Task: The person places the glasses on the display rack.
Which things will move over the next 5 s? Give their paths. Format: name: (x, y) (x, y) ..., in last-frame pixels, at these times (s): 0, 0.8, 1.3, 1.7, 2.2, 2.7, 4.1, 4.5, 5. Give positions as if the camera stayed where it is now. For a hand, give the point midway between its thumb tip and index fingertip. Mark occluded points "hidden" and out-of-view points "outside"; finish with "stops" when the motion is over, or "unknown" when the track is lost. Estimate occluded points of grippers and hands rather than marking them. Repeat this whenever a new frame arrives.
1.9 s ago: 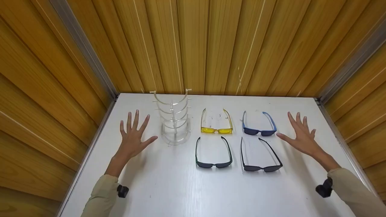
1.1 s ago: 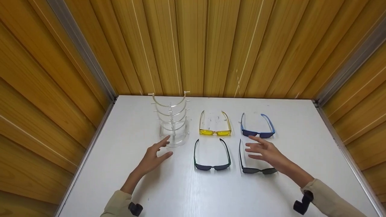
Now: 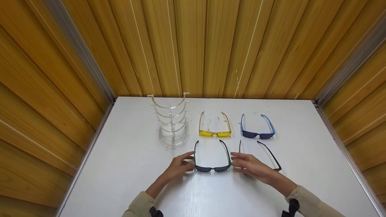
green-framed sunglasses: (212, 168) (211, 169) (205, 171) (201, 171) (196, 169) (189, 168) (178, 156) (175, 145) (173, 137)
left hand: (198, 160) (198, 161) (192, 162) (187, 161) (181, 159) (174, 157) (162, 147) (159, 138) (158, 131)
right hand: (235, 159) (233, 163) (229, 162) (225, 161) (217, 160) (209, 158) (197, 143) (195, 135) (193, 132)

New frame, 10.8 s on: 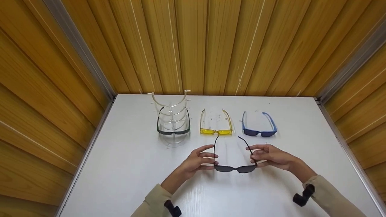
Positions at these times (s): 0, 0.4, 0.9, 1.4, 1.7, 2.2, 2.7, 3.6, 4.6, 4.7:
black sunglasses: (235, 169) (225, 169) (214, 170) (208, 170) (202, 170) (195, 168) (188, 162) (179, 156) (173, 137) (173, 136)
left hand: (218, 155) (207, 156) (197, 157) (191, 158) (187, 159) (178, 156) (171, 152) (162, 147) (157, 131) (157, 131)
right hand: (253, 156) (243, 156) (236, 157) (230, 157) (226, 158) (217, 156) (211, 152) (201, 146) (195, 128) (194, 128)

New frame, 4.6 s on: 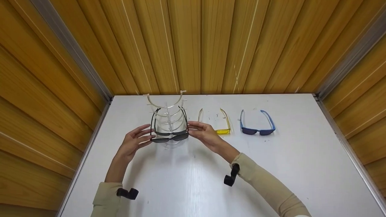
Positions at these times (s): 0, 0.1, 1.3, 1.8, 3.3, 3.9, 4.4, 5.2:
black sunglasses: (170, 139) (170, 138) (170, 126) stops
left hand: (154, 133) (154, 132) (154, 122) (154, 124) (181, 147) (198, 142) (202, 134) (204, 132)
right hand: (192, 129) (192, 129) (190, 121) (190, 121) (240, 128) (241, 132) (238, 131) (238, 130)

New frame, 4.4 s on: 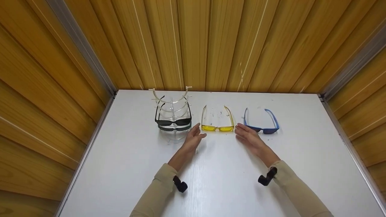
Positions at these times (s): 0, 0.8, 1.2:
yellow glasses: (218, 128) (220, 131) (223, 139)

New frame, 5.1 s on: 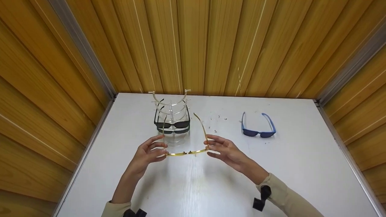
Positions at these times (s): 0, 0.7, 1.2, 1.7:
yellow glasses: (188, 153) (177, 133) (172, 120) (172, 115)
left hand: (169, 145) (159, 127) (155, 115) (156, 112)
right hand: (211, 144) (201, 126) (195, 116) (194, 111)

